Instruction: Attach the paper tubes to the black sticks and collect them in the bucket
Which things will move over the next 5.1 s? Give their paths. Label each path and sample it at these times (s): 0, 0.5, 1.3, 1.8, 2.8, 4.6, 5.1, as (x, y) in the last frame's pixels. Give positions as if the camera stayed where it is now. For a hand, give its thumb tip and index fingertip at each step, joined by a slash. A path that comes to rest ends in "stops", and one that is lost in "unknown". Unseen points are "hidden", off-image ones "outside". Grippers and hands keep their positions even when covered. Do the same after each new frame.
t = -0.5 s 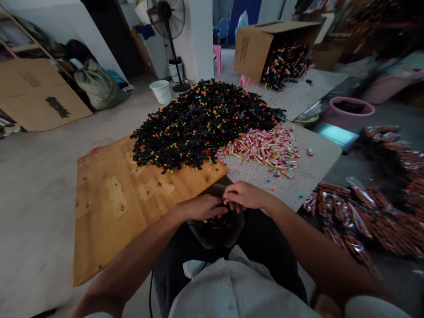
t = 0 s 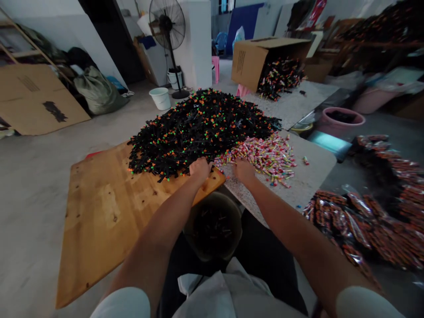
black plastic stick: hidden (208, 171) (192, 180) (195, 181) (195, 184) (211, 182) (212, 189)
pink paper tube: hidden hidden (210, 193) (208, 195) (205, 201) (221, 179) (222, 186)
left hand: (212, 163)/(205, 164) (209, 176)/(206, 172) (186, 172)/(187, 175) (189, 171)/(193, 165) (186, 173)/(188, 171) (218, 183)/(221, 177) (219, 191)/(219, 197)

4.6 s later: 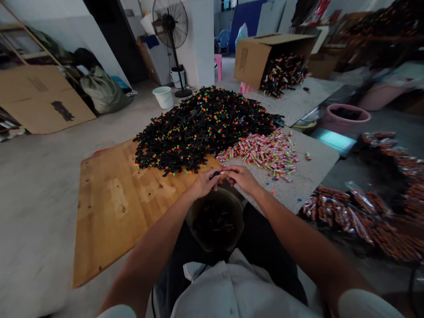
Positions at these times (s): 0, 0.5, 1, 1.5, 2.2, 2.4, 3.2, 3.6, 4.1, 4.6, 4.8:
black plastic stick: (215, 175) (216, 182) (216, 197) hidden hidden hidden hidden hidden hidden hidden hidden
pink paper tube: (224, 172) (225, 179) (220, 191) hidden hidden hidden hidden hidden hidden hidden hidden
black plastic stick: hidden hidden hidden hidden (205, 173) (210, 172) (216, 178) (219, 183) (222, 219) hidden hidden
pink paper tube: hidden hidden hidden hidden hidden (227, 170) (226, 177) (227, 181) (224, 211) hidden hidden
left hand: (221, 176)/(225, 171) (222, 183)/(223, 189) (223, 198)/(223, 201) (203, 167)/(202, 166) (203, 178)/(198, 173) (212, 170)/(208, 168) (223, 179)/(223, 182) (223, 185)/(224, 188) (212, 187)/(213, 188) (196, 176)/(196, 173) (196, 178)/(195, 176)
right hand: (224, 173)/(220, 173) (224, 180)/(222, 180) (220, 191)/(217, 192) (224, 164)/(224, 165) unknown

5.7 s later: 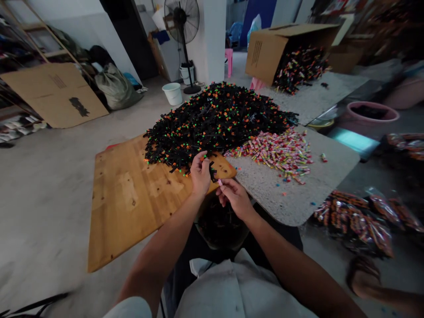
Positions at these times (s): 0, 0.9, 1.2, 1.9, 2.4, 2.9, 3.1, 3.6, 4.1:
black plastic stick: (209, 168) (200, 168) (203, 170) hidden hidden hidden hidden hidden hidden
black plastic stick: hidden hidden hidden (197, 169) (192, 173) (215, 173) (215, 173) (215, 179) (219, 185)
pink paper tube: hidden hidden hidden hidden hidden (223, 172) (225, 173) (228, 177) (230, 184)
left hand: (208, 159)/(207, 153) (202, 161)/(201, 155) (202, 164)/(201, 158) (195, 173)/(192, 168) (191, 168)/(191, 170) (220, 178)/(219, 177) (221, 178)/(222, 175) (222, 179)/(226, 179) (225, 187)/(224, 194)
right hand: (220, 185)/(218, 182) (224, 188)/(218, 180) (221, 192)/(215, 185) (241, 168)/(239, 169) (240, 156)/(240, 161) (225, 179)/(221, 173) (227, 176)/(222, 173) (231, 178)/(226, 177) (231, 181)/(228, 184)

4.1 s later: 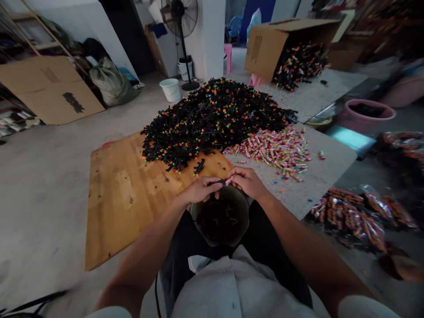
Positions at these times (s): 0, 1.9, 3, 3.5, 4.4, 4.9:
black plastic stick: hidden (202, 166) (213, 181) (214, 182) (219, 207) hidden
pink paper tube: hidden hidden (222, 174) (224, 177) (228, 205) hidden
left hand: (224, 184)/(222, 191) (203, 169)/(202, 164) (224, 183)/(225, 181) (223, 182)/(225, 182) (211, 179)/(212, 177) (192, 160)/(190, 156)
right hand: (229, 178)/(226, 181) (243, 193)/(233, 183) (222, 174)/(221, 174) (225, 176)/(223, 175) (230, 206)/(225, 203) (238, 151)/(239, 145)

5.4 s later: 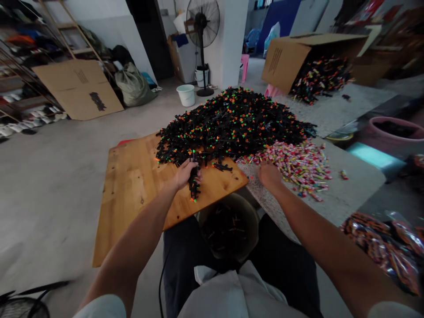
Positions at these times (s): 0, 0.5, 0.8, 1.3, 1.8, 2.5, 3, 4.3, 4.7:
bunch of black plastic sticks: (194, 181) (218, 181) (222, 179) (224, 176) (224, 179) (210, 208) (216, 192) (217, 188) (213, 188)
pink paper tube: hidden hidden hidden hidden hidden hidden hidden (234, 199) (225, 204)
left hand: (200, 163)/(198, 165) (221, 167)/(224, 169) (226, 167)/(229, 169) (231, 172)/(227, 173) (232, 178)/(228, 183) (216, 205)/(219, 198) (227, 196)/(219, 175) (216, 176)/(211, 173) (207, 172)/(205, 171)
right hand: (260, 169)/(261, 164) (244, 182)/(244, 182) (243, 183)/(246, 183) (245, 187)/(242, 182) (242, 197)/(238, 191) (260, 187)/(257, 190) (266, 170)/(271, 170) (238, 203)/(236, 200) (227, 211)/(226, 207)

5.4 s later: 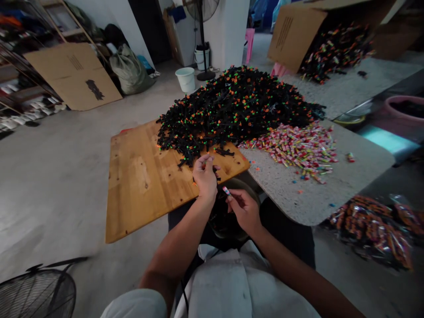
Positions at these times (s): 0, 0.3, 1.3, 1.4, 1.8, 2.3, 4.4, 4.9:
black plastic stick: hidden hidden (198, 169) (199, 169) (211, 169) (221, 172) hidden hidden
pink paper tube: hidden hidden hidden hidden (243, 160) (234, 170) hidden hidden
black plastic stick: hidden hidden (225, 151) (225, 151) (225, 151) (225, 151) (231, 169) (234, 174)
left hand: (211, 158)/(209, 155) (209, 158)/(206, 157) (203, 172)/(197, 172) (203, 172)/(199, 171) (219, 172)/(217, 170) (228, 173)/(231, 171) (237, 173)/(237, 170) (237, 178)/(240, 174)
right hand: (229, 197)/(228, 193) (226, 197)/(225, 194) (270, 158)/(268, 158) unknown

